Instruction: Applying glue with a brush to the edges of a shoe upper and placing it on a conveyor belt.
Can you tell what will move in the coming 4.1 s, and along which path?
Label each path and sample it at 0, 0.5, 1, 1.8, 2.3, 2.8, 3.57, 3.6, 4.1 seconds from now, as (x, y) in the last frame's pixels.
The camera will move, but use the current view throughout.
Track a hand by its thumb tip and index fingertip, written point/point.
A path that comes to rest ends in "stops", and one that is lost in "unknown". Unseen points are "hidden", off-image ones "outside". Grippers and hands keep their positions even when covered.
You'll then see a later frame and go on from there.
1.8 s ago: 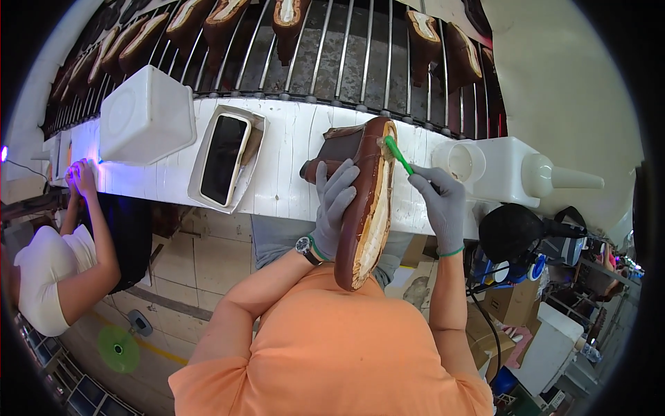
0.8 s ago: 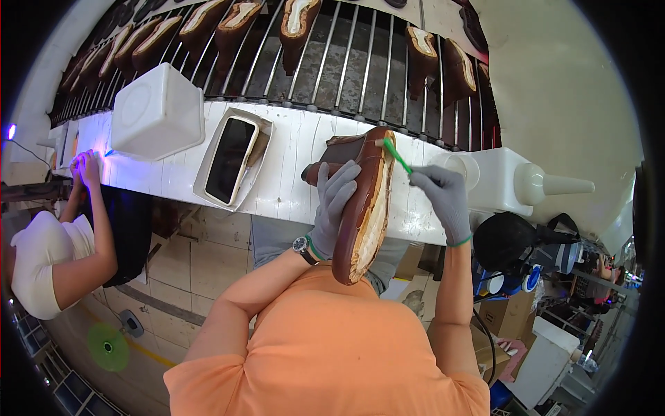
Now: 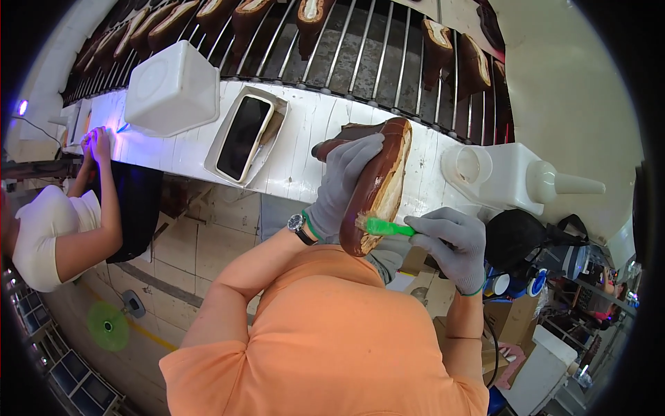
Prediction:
brown leather boot: (374, 182) (375, 193) (391, 159) (385, 155) (382, 144) (352, 146) (366, 164) (368, 165) (388, 161)
green glue brush: (389, 227) (402, 203) (425, 138) (442, 119) (431, 124) (467, 183) (482, 162) (482, 161) (432, 158)
left hand: (380, 179)/(377, 148) (382, 233)/(401, 157) (359, 189)/(397, 159) (359, 181)/(394, 153) (355, 174)/(387, 148) (333, 109)/(350, 112) (345, 136)/(363, 127) (348, 127)/(370, 128) (383, 127)/(385, 107)
right hand: (412, 243)/(410, 222) (430, 213)/(434, 189) (463, 153)/(467, 136) (465, 155)/(464, 136) (450, 142)/(448, 130) (469, 200)/(473, 195) (476, 187)/(467, 180) (477, 185)/(469, 178) (453, 176)/(454, 157)

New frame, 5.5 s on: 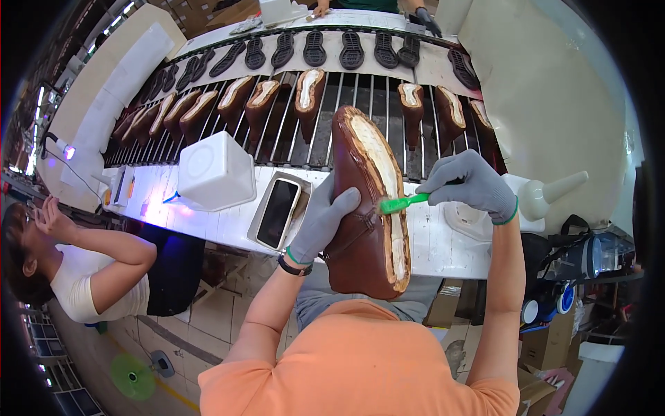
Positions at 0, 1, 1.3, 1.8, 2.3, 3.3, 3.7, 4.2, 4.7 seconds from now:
brown leather boot: (367, 208) (352, 195) (348, 194) (350, 198) (360, 218) (374, 263) (374, 258) (378, 260) (377, 225)
green glue brush: (404, 202) (385, 179) (398, 226) (397, 222) (403, 231) (407, 223) (402, 207) (412, 225) (465, 141)
left hand: (357, 190)/(361, 170) (331, 170)/(336, 154) (327, 168)/(334, 154) (328, 165)/(337, 156) (349, 172)/(367, 180) (437, 269)/(424, 263) (438, 253)/(429, 248) (401, 260)/(411, 242) (374, 204)/(380, 183)
right hand: (432, 206)/(423, 191) (415, 183)/(407, 171) (426, 220)/(415, 208) (424, 217)/(415, 205) (426, 222)/(416, 213) (425, 215)/(412, 204) (429, 214)/(417, 198) (433, 222)/(420, 205) (472, 157)/(461, 155)

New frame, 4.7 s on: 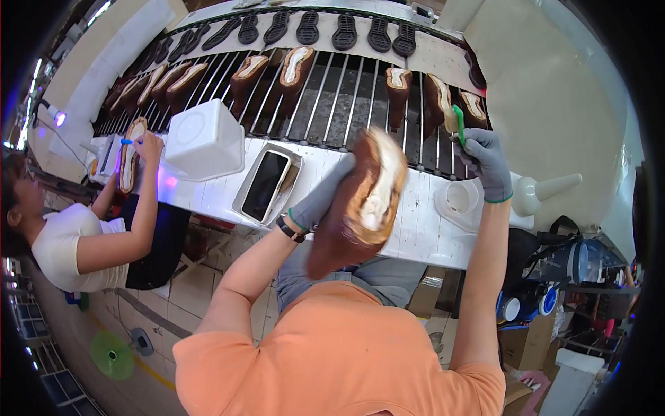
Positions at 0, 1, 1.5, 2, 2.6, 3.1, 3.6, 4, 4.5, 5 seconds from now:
brown leather boot: (362, 203) (337, 203) (348, 199) (343, 198) (341, 190) (310, 163) (302, 114) (343, 83) stops
green glue brush: (458, 126) (368, 196) (407, 214) (402, 206) (399, 194) (402, 205) (416, 213) (417, 211) (434, 133) (417, 92)
left hand: (360, 180)/(367, 160) (339, 212)/(327, 192) (344, 185)/(341, 165) (334, 209)/(321, 181) (336, 212)/(329, 174) (298, 184)/(299, 169) (289, 146)/(297, 129) (316, 112)/(302, 105) (356, 116)/(334, 92) (339, 99)/(317, 94)
right hand: (463, 142)/(452, 139) (386, 204)/(382, 200) (409, 222)/(396, 219) (407, 216)/(392, 212) (406, 203)/(393, 200) (405, 216)/(392, 212) (417, 222)/(405, 221) (419, 223)/(405, 220) (415, 138)/(409, 146) (408, 105)/(433, 108)

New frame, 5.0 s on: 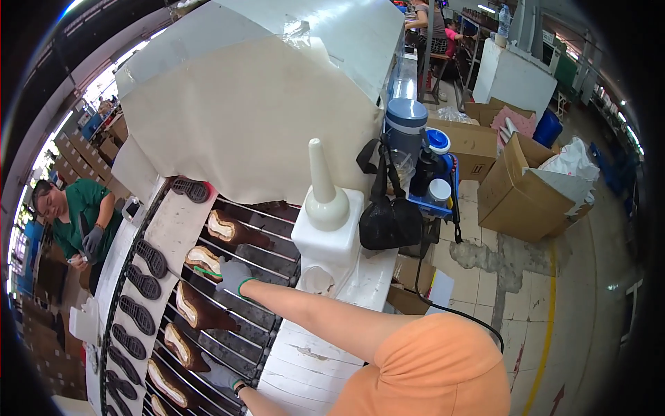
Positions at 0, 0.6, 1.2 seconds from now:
green glue brush: (206, 272) (206, 259) (307, 283)
brown leather boot: (209, 264) (218, 275) (271, 380)
left hand: (204, 352)/(196, 364) (228, 366)/(221, 360) (271, 384)/(250, 378)
right hand: (218, 287)/(224, 258) (218, 279)/(230, 264) (328, 294)/(317, 289)

